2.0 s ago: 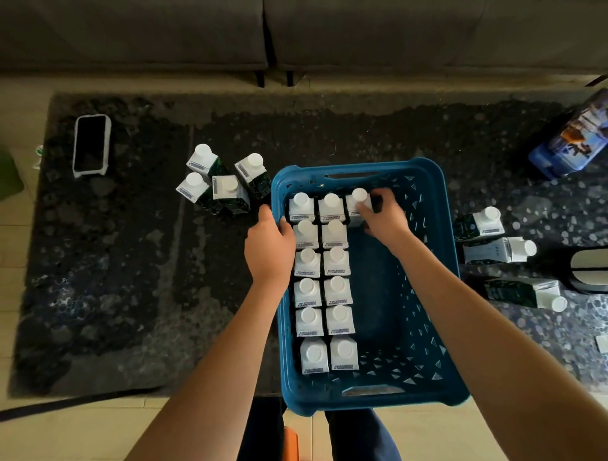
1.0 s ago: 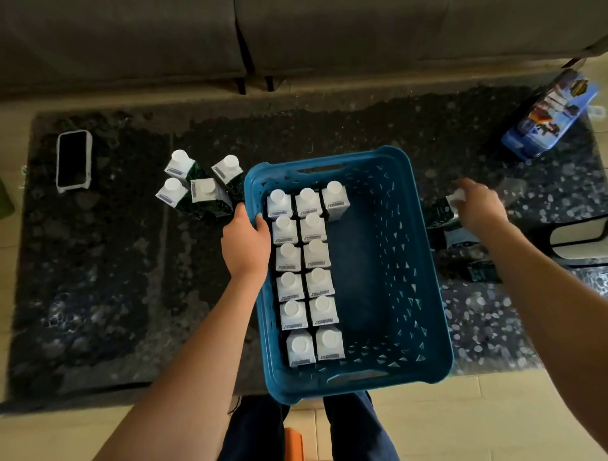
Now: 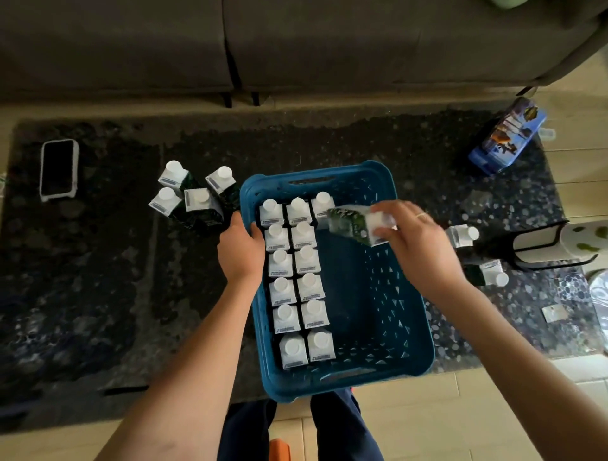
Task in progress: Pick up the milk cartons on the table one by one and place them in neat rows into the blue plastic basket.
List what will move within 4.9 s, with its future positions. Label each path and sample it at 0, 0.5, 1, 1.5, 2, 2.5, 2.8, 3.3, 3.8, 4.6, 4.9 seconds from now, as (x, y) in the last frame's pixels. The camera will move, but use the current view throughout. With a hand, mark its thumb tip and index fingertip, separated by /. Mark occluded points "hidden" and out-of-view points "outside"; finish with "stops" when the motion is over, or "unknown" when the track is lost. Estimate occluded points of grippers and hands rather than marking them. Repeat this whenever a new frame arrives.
small green carton with white cap: (363, 225) (330, 234) stops
small green carton with white cap: (460, 236) (460, 236) (460, 236) (460, 236) (460, 236) (460, 236) (460, 236) (460, 236) (446, 238) (367, 281) (345, 269)
right hand: (381, 227)/(374, 207) (331, 233)/(329, 220) (330, 229)/(336, 219) (329, 249)/(335, 221) (344, 217)/(333, 186) (331, 218)/(326, 194) (332, 221)/(326, 200) (425, 194)/(417, 169) (439, 243)/(462, 228) (361, 272)/(386, 240) (344, 284)/(349, 260)

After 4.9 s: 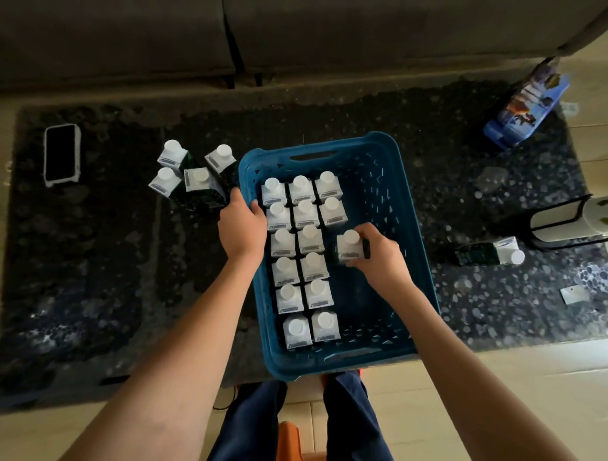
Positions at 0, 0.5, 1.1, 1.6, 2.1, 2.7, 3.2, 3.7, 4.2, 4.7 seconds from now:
small green carton with white cap: (350, 246) (338, 236) stops
small green carton with white cap: (491, 253) (491, 253) (491, 253) (484, 253) (512, 231) (372, 285) (351, 283) (345, 265) stops
right hand: (348, 263)/(353, 238) (344, 251)/(343, 225) (399, 239)/(387, 223) (497, 265)/(508, 236) (498, 237)/(516, 215) (373, 299)/(360, 246) (357, 292)/(345, 256) (359, 275)/(345, 248) (355, 279)/(345, 254) (353, 279)/(344, 251)

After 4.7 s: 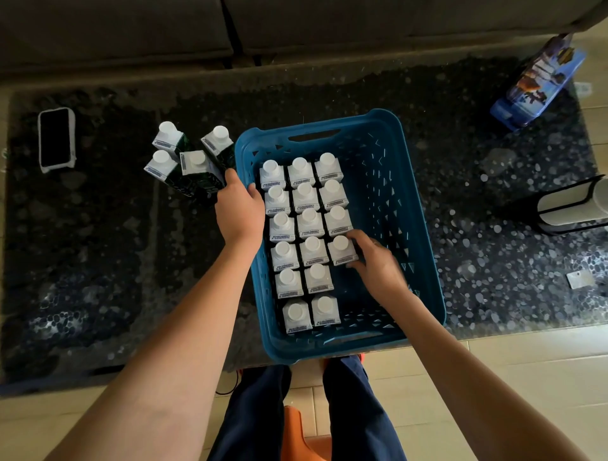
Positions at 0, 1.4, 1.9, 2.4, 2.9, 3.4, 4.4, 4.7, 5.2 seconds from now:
small green carton with white cap: (219, 144) (219, 144) (214, 151) (177, 83) (370, 184) (368, 291) (364, 292) (351, 278) (350, 278)
left hand: (247, 181)/(236, 177) (193, 172)/(194, 170) (176, 183)/(171, 161) (211, 154)/(165, 102) (313, 193)/(308, 124) (248, 185)/(236, 185) (246, 183)/(245, 192) stops
right hand: (354, 264)/(345, 236) (284, 170)/(261, 153) (221, 142)/(203, 133) (189, 105)/(189, 56) (357, 184)/(407, 186) (371, 309)/(381, 281) (362, 306)/(371, 278) (357, 289)/(349, 263) (356, 293)/(348, 261)

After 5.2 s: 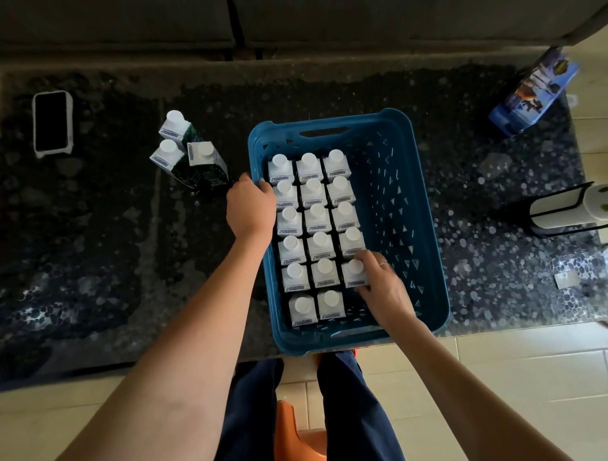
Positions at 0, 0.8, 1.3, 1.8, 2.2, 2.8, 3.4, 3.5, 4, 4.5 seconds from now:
small green carton with white cap: (205, 160) (205, 160) (205, 160) (205, 160) (205, 160) (200, 158) (210, 164) (220, 168) (306, 178) (397, 259)
left hand: (257, 177)/(256, 184) (257, 177)/(256, 185) (257, 177)/(256, 183) (257, 177)/(256, 184) (236, 173)/(236, 200) (148, 188)/(148, 174) (225, 192)/(196, 136) (234, 184)/(217, 157) (318, 190)/(305, 168) (309, 231)/(319, 181)
right hand: (361, 288)/(354, 257) (356, 231)/(354, 231) (360, 259)/(362, 252) (359, 254)/(358, 256) (334, 206)/(329, 196) (199, 173)/(202, 142) (189, 185)/(201, 144) (199, 192)/(210, 146) (294, 198)/(308, 145) (375, 265)/(408, 227)

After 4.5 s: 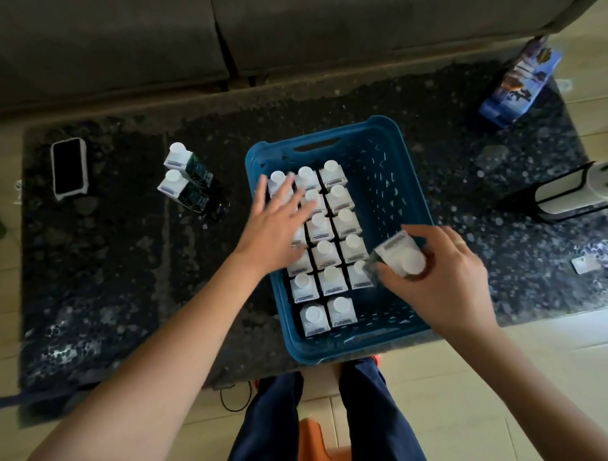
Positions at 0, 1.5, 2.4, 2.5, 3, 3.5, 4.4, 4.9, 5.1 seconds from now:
small green carton with white cap: (397, 257) (371, 306) stops
small green carton with white cap: (186, 163) (186, 163) (186, 163) (186, 163) (186, 163) (183, 166) (381, 115) (365, 187) (362, 189)
small green carton with white cap: (181, 190) (181, 190) (181, 190) (181, 190) (181, 190) (185, 181) (237, 87) (286, 133) (286, 141)
left hand: (311, 240)/(316, 191) (289, 202)/(242, 160) (285, 198)/(243, 161) (284, 194)/(245, 160) (186, 203)/(148, 167) (195, 190)/(176, 175) (255, 72)/(215, 61) (289, 124)/(259, 113) (276, 133)/(250, 126)
right hand: (376, 265)/(404, 225) (366, 316)/(371, 294) (377, 274)/(369, 273) (356, 261)/(350, 260) (198, 161)/(179, 156) (193, 160)/(168, 152) (421, 126)/(373, 82) (373, 179)/(340, 179) (374, 181)/(343, 170)

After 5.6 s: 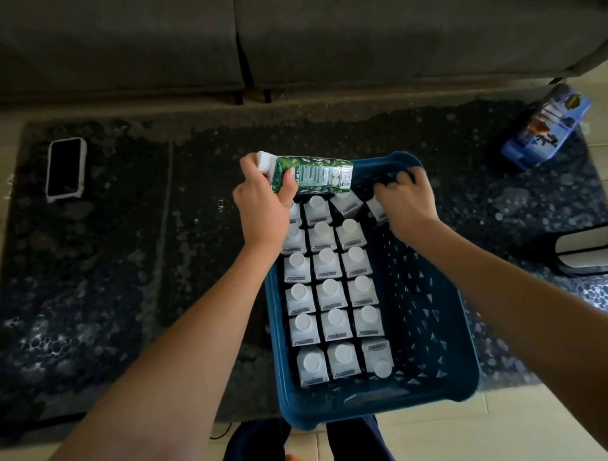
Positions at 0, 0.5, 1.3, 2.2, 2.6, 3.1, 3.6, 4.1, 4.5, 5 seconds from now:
small green carton with white cap: (379, 209) hidden hidden (384, 198) (384, 198) (384, 198) (376, 194) (372, 202) (372, 198) (372, 195)
small green carton with white cap: (307, 175) (308, 175) (304, 183) (349, 214) (392, 244) (396, 228) (383, 227) (383, 227) (383, 227) (377, 228)
left hand: (290, 164)/(265, 162) (291, 166)/(267, 167) (295, 173)/(273, 173) (369, 230)/(332, 190) (410, 261)/(379, 226) (293, 212)/(260, 175) (274, 210)/(244, 200) (269, 216)/(249, 204) (269, 217)/(250, 205) (267, 217)/(251, 208)
right hand: (394, 213)/(382, 192) (369, 203)/(346, 178) (345, 215)/(341, 184) (348, 234)/(352, 199) (386, 265)/(388, 228) (401, 238)/(397, 209) (395, 210)/(382, 190) (377, 199)/(369, 188) (377, 188)/(370, 175) (402, 241)/(369, 209)

